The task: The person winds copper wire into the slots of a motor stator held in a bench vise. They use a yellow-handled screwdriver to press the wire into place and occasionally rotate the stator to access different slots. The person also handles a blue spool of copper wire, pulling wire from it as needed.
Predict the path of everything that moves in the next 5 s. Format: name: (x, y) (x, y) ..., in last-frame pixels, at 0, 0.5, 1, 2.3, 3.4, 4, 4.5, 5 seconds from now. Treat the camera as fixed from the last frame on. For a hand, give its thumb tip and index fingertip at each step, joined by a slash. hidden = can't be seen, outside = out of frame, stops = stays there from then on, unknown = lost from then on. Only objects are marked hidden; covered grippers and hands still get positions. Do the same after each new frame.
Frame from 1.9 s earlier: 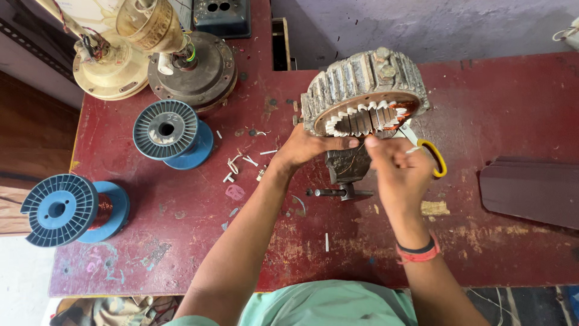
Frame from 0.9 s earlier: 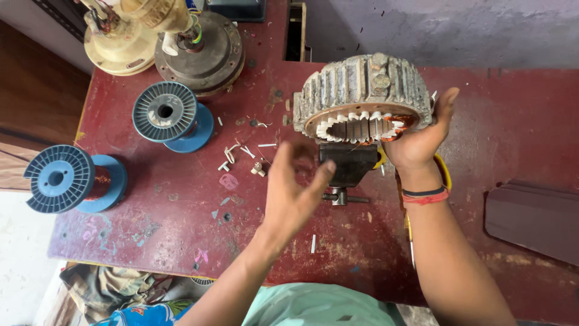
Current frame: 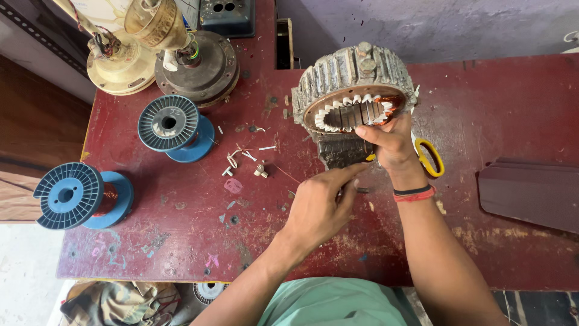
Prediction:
blue wire spool with grey ribbed top: (174, 127) (174, 127) (174, 127) (174, 127) (177, 141) (115, 142) (155, 162) (155, 161)
thin copper wire strand: (364, 156) (364, 162) hidden (362, 150) hidden hidden hidden (365, 135)
left hand: (356, 185)/(364, 168) (352, 195)/(361, 182) (319, 170)/(282, 124) (217, 148)/(195, 112) (121, 131)/(141, 112) (106, 142)/(67, 121) (176, 163)/(151, 134) (257, 165)/(208, 115)
right hand: (361, 129)/(363, 101) (358, 129)/(363, 97) (359, 131)/(360, 97) (449, 169)/(438, 141) (319, 227)/(309, 213) (383, 242)/(397, 247) (361, 233)/(363, 216) (368, 140)/(374, 135)

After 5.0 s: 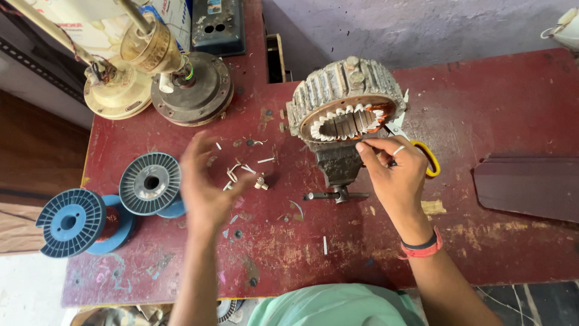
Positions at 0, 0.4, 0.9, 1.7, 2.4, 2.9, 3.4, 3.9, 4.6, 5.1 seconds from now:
thin copper wire strand: (358, 141) (361, 149) (359, 168) (355, 173) (355, 141) (348, 116) (346, 113) (348, 126) (346, 114) (344, 136)
left hand: (255, 178)/(204, 133) (341, 149)/(327, 110) (345, 145)/(337, 117) (352, 179)/(360, 165) (348, 173)/(345, 149) (264, 82)/(304, 93) (322, 69)/(339, 83) (321, 70)/(336, 85) (329, 69)/(337, 84) (325, 72)/(337, 85)
right hand: (361, 147)/(367, 141) (363, 154)/(368, 152) (361, 178)/(366, 176) (357, 207)/(362, 202) (363, 146)/(367, 138) (350, 118)/(355, 113) (349, 115)/(355, 112) (351, 127)/(359, 127) (339, 111)/(352, 115) (342, 138)/(348, 125)

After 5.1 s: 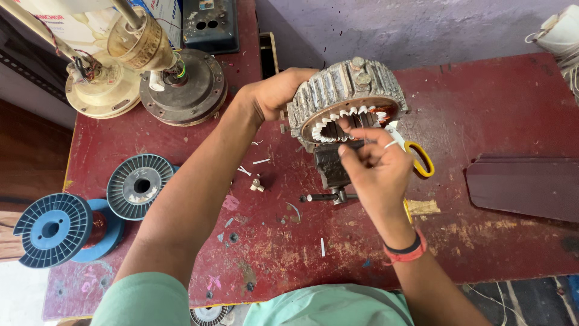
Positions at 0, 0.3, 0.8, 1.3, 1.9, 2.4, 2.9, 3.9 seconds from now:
thin copper wire strand: (345, 141) (339, 141) (357, 142) (361, 142) (362, 144) (362, 153) (363, 153) (357, 160)
left hand: (326, 77)/(338, 89) (324, 75)/(337, 86) (311, 79)/(322, 87) (317, 91)/(319, 103) (323, 87)/(330, 87) (288, 98)/(314, 76) (350, 150)/(340, 120) (344, 147)/(339, 118)
right hand: (345, 145)/(350, 133) (333, 150)/(336, 144) (339, 151)/(341, 144) (359, 153)/(356, 153) (360, 157)/(357, 163) (359, 170)/(357, 177) (360, 166)/(358, 176) (376, 152)/(424, 108)

